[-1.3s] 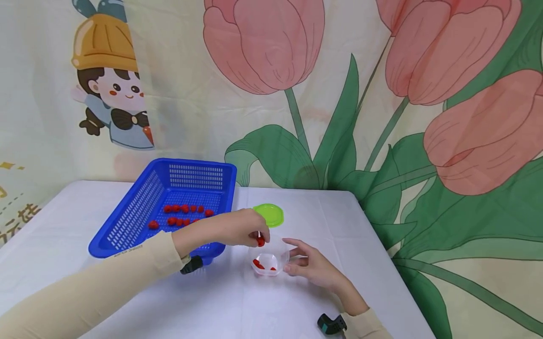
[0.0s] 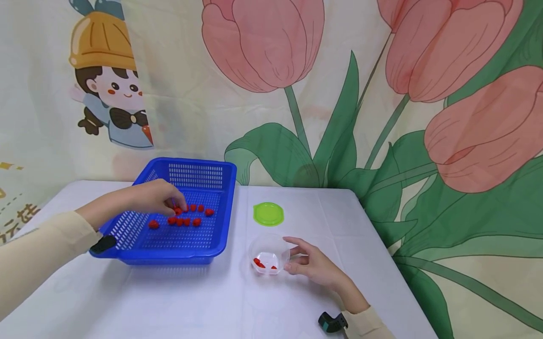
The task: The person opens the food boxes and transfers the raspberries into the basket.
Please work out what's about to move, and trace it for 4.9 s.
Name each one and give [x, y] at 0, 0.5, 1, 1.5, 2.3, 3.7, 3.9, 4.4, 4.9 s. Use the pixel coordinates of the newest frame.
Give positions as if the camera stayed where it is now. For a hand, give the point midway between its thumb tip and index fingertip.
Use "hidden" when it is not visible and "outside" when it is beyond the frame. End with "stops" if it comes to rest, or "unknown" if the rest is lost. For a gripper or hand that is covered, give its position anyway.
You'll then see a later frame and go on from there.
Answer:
red raspberry: [177, 211] [163, 221] [160, 228] [163, 232] stops
left hand: [170, 213] [157, 222] [153, 229] [155, 232] [157, 232] [240, 239] [248, 245] [256, 252] [261, 259]

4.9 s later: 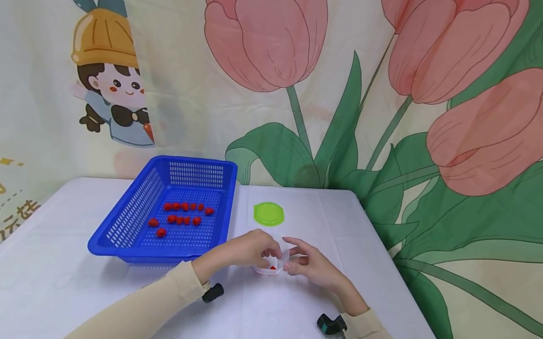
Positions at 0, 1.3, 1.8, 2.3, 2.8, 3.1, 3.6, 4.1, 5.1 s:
red raspberry: [272, 268] [272, 266] [274, 265] [272, 261] [263, 246] [244, 234] [214, 217] [191, 217] [175, 226]
left hand: [261, 260] [260, 267] [262, 266] [260, 260] [251, 246] [233, 234] [203, 218] [182, 218] [167, 227]

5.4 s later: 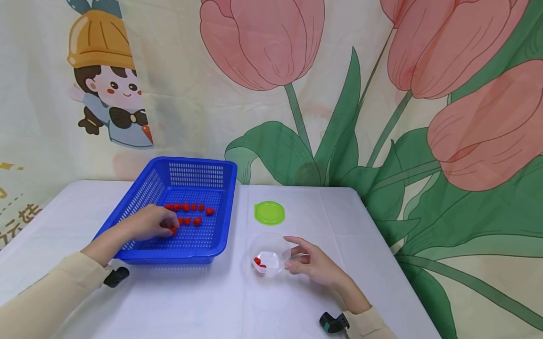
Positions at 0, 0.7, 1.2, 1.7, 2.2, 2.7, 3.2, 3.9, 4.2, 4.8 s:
left hand: [165, 229] [165, 231] [173, 223] [197, 219] [231, 230] [251, 249] [259, 256] [255, 263] [253, 265] [251, 266]

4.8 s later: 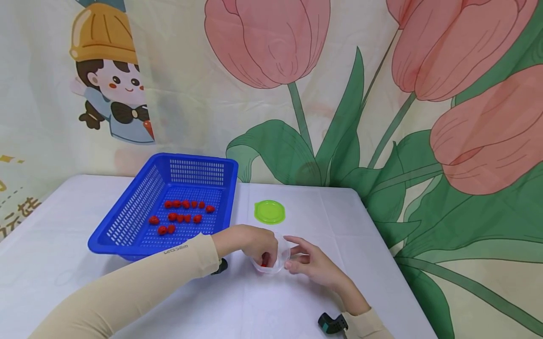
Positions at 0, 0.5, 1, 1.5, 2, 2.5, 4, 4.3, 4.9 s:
red raspberry: [264, 264] [267, 264] [267, 251] [259, 243] [223, 223] [196, 220] [182, 226] stops
left hand: [251, 265] [256, 263] [256, 250] [248, 243] [214, 223] [188, 219] [175, 226] stops

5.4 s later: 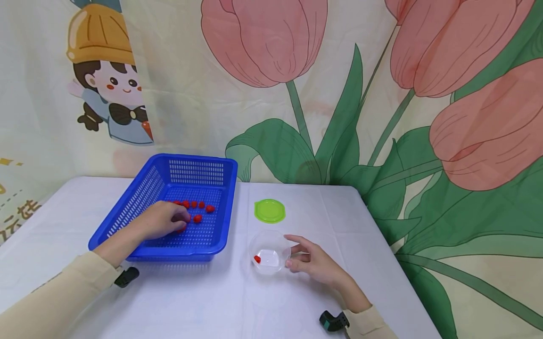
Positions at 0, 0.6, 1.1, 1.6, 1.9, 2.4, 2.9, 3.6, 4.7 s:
left hand: [178, 222] [188, 214] [214, 215] [242, 234] [250, 243] [252, 252] [253, 255] [249, 259] [246, 260]

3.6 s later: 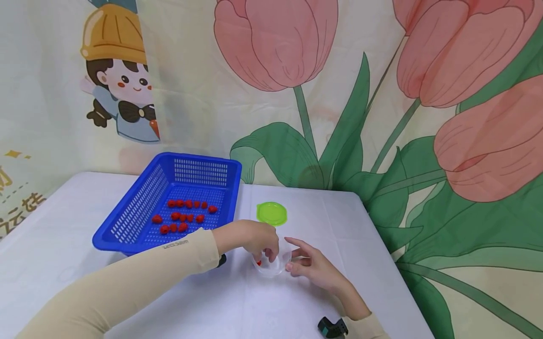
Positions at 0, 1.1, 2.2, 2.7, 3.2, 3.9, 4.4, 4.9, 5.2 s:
red raspberry: [259, 263] [262, 261] [267, 258] [270, 252] [259, 236] [213, 215] [200, 218] [199, 221] [198, 223]
left hand: [251, 260] [248, 262] [256, 258] [257, 254] [248, 238] [203, 216] [192, 217] [192, 220] [192, 224]

